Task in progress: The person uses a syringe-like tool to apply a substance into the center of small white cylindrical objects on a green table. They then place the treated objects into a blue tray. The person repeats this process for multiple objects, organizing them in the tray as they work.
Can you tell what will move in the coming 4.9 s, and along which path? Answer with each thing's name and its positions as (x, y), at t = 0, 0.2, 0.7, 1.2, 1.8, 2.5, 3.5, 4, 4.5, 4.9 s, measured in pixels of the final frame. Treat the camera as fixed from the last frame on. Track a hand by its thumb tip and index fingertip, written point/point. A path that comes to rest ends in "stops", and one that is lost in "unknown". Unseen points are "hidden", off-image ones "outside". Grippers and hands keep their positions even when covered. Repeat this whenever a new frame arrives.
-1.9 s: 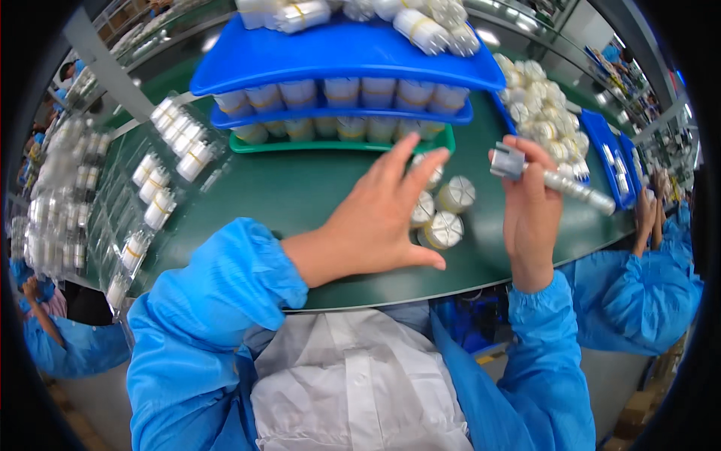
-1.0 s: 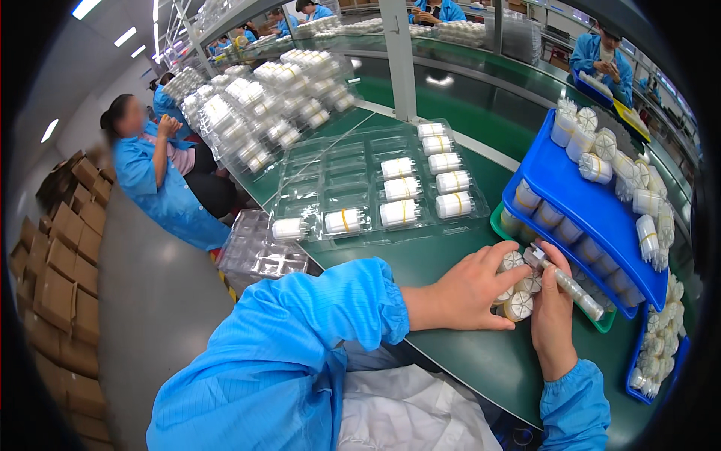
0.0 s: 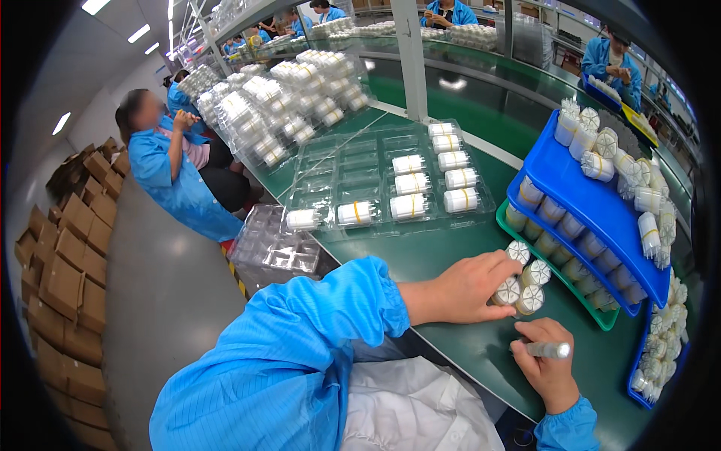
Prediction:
syringe-like applicator tool: (546, 350) (548, 339) (562, 324) (563, 329) (562, 331) (560, 332) (579, 340) (585, 334) stops
white cylindrical bundle with yellow band: (506, 291) (512, 300) (512, 314) (512, 318) (511, 322) (508, 329) (507, 335) (512, 336) stops
left hand: (509, 310)/(521, 271) (509, 321)/(528, 287) (504, 332)/(535, 300) (502, 339)/(532, 301) (499, 343)/(527, 310) (506, 353)/(521, 315) (500, 359)/(518, 320) (502, 354)/(531, 313) (502, 353)/(530, 312) (499, 350)/(527, 308)
right hand: (512, 346)/(520, 329) (519, 336)/(526, 322) (538, 324)/(542, 318) (528, 332)/(536, 319) (524, 333)/(533, 324) (525, 331)/(531, 331) (529, 325)/(538, 328) (537, 320)/(542, 324) stops

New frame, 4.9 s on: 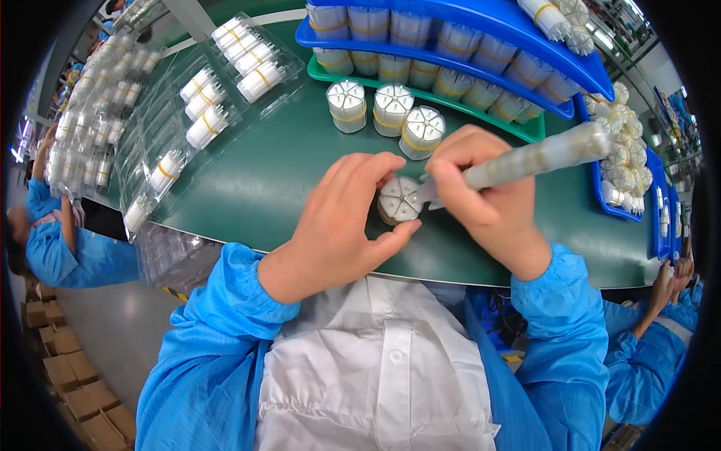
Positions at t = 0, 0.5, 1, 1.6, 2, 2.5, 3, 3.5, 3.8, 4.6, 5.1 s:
syringe-like applicator tool: (518, 165) (510, 165) (506, 167) (515, 159) (533, 156) (506, 171) (509, 166) (511, 163) (527, 155) (510, 166) (510, 172)
white cylindrical bundle with yellow band: (400, 201) (401, 198) (403, 200) (331, 158) (288, 136) stops
white cylindrical bundle with yellow band: (347, 105) (347, 105) (347, 105) (347, 105) (395, 189) (403, 198) (404, 196) (408, 194) (407, 193) (408, 196) (264, 168)
left hand: (401, 223)/(400, 158) (395, 222)/(400, 152) (404, 223)/(408, 166) (343, 121)/(344, 66) (394, 205)/(399, 154) (406, 218)/(411, 167) (412, 220)/(412, 158) (408, 221)/(414, 156) (403, 219)/(408, 152) (414, 224)/(418, 160) (285, 179)/(264, 134)
right hand: (427, 169)/(440, 171) (427, 169)/(440, 174) (427, 168)/(441, 175) (434, 160)/(446, 169) (447, 151)/(456, 159) (420, 172)/(435, 175) (424, 170)/(438, 172) (429, 169)/(441, 171) (439, 159)/(451, 164) (428, 167)/(438, 170) (438, 165)/(450, 175)

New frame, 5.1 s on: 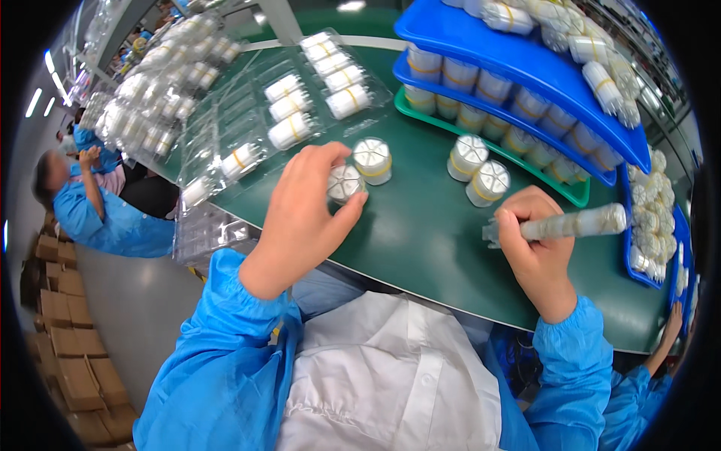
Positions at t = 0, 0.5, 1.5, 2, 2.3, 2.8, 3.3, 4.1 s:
syringe-like applicator tool: (554, 227) (546, 233) (553, 222) (557, 215) (565, 224) (554, 212) (558, 218) (565, 212)
white cylindrical bundle with yellow band: (373, 160) (349, 115) hidden hidden hidden hidden hidden hidden
white cylindrical bundle with yellow band: (345, 184) (333, 148) hidden hidden hidden hidden hidden hidden
white cylindrical bundle with yellow band: (467, 157) (467, 157) (467, 157) (443, 182) (463, 231) (465, 232) (467, 231) (472, 233)
left hand: (362, 198)/(353, 153) (344, 112)/(333, 79) (452, 154)/(455, 117) (445, 208)/(457, 166) (462, 254)/(473, 208) (466, 250)/(476, 202) (456, 246)/(473, 197) (461, 254)/(485, 199)

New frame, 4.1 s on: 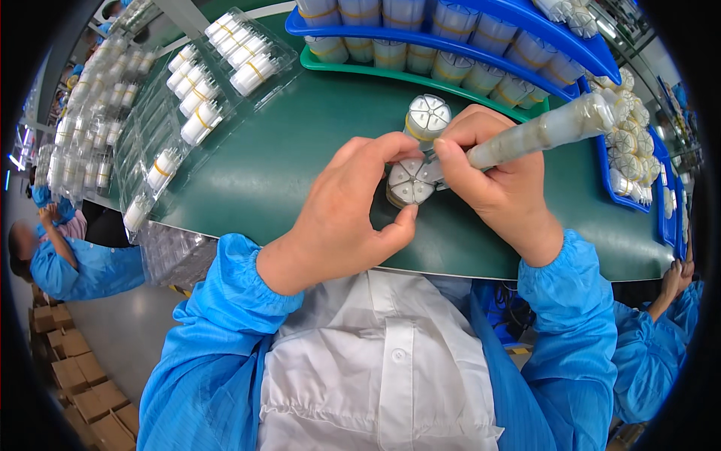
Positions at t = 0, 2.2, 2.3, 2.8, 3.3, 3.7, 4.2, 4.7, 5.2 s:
syringe-like applicator tool: (524, 138) (541, 117) (532, 116) (539, 117) (536, 119) (518, 128) (522, 121) (521, 126) (521, 132)
white cylindrical bundle with yellow band: (410, 183) (316, 122) (316, 122) (316, 122) (316, 122) (316, 122) (316, 122) (316, 122) (177, 95)
white cylindrical bundle with yellow band: (427, 120) (419, 164) (420, 167) (419, 169) (418, 169) (419, 172) (418, 172) (283, 143) (168, 108)
left hand: (407, 210)/(416, 139) (421, 186)/(421, 115) (422, 188)/(424, 120) (420, 193)/(422, 121) (417, 192)/(419, 121) (409, 188)/(418, 121) (422, 194)/(428, 137) (299, 151)/(282, 91) (182, 103)/(161, 89)
right hand: (435, 150)/(446, 152) (454, 125)/(464, 132) (454, 122)/(463, 129) (456, 123)/(466, 130) (456, 124)/(466, 135) (443, 139)/(454, 145) (449, 128)/(456, 136) (448, 128)/(458, 141) (459, 135)/(470, 145)

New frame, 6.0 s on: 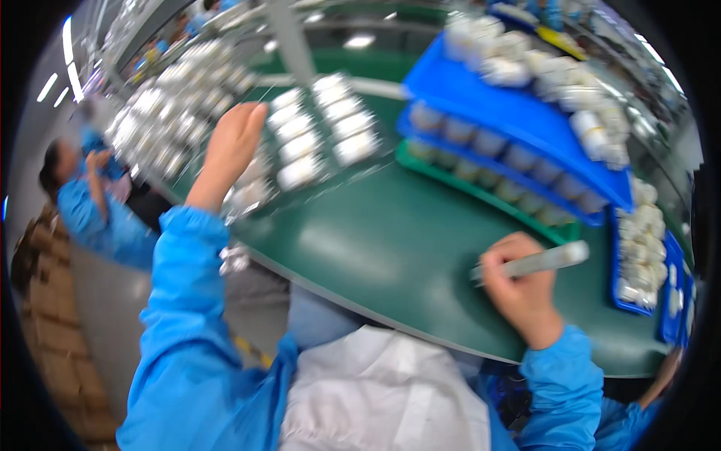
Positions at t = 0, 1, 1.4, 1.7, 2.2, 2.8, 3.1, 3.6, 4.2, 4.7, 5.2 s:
syringe-like applicator tool: (532, 263) (491, 271) (506, 267) (524, 257) (643, 211) (499, 73) (474, 93) (520, 97) (526, 237) (635, 140) (634, 125)
white cylindrical bundle with yellow band: hidden hidden (489, 48) (496, 77) (513, 85) (489, 76) (475, 72) (449, 65) (472, 235) (477, 231) (477, 231)
white cylindrical bundle with yellow band: hidden hidden (530, 133) (530, 133) (530, 133) hidden hidden hidden (499, 247) (508, 240) (508, 240)
white cylindrical bundle with yellow band: hidden hidden (530, 74) (530, 74) (530, 74) (530, 74) (530, 74) (530, 74) (530, 74) (529, 71) (513, 78)
left hand: (260, 107)/(259, 109) (532, 83)/(550, 54) (490, 43)/(489, 27) (495, 84)/(500, 70) (487, 109)/(501, 83) (451, 106)/(473, 74) (481, 104)/(494, 81) (433, 81)/(455, 45) (467, 258)/(485, 220) (524, 98)/(510, 65) (495, 90)/(496, 65)
right hand: (482, 258)/(490, 263) (464, 266)/(479, 269) (473, 258)/(487, 264) (481, 254)/(496, 255) (592, 201)/(594, 189) (517, 117)/(503, 98) (488, 134)/(483, 120) (525, 133)/(521, 102) (495, 263)/(510, 223) (601, 167)/(600, 136) (612, 146)/(606, 121)

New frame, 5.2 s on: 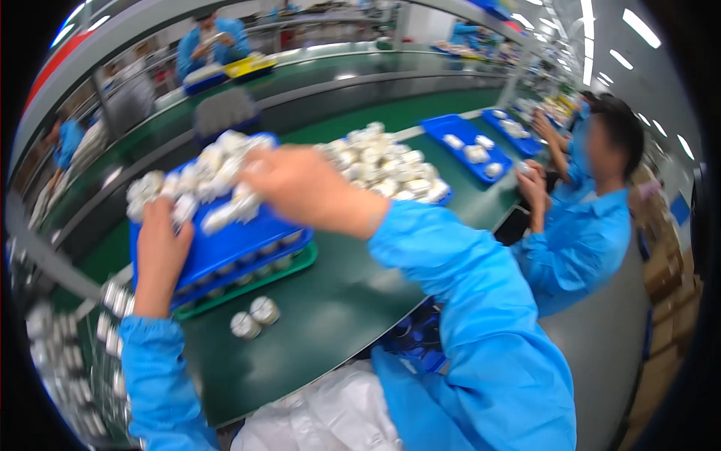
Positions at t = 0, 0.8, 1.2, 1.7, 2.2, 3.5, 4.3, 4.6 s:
syringe-like applicator tool: (231, 212) (333, 216) (314, 241) (314, 241) (314, 241) (360, 240) (281, 270) (281, 270)
white cylindrical bundle with yellow band: (184, 209) (190, 317) (196, 327) (208, 328) (214, 320) stops
white cylindrical bundle with yellow band: hidden (269, 158) (269, 158) (270, 165) (323, 275) (323, 275) (315, 350) (307, 291)
left hand: (184, 223)/(171, 206) (196, 326)/(183, 307) (200, 334)/(188, 317) (210, 330)/(200, 314) (216, 326)/(208, 310) (223, 329)/(211, 312) (227, 325)/(212, 309) (223, 328)/(205, 308)
right hand: (270, 185)/(250, 178) (325, 230)/(337, 207) (342, 201)/(350, 168) (261, 182)/(254, 167) (327, 158)/(317, 147) (378, 252)/(378, 236) (328, 357)/(306, 335) (311, 305)/(303, 280)

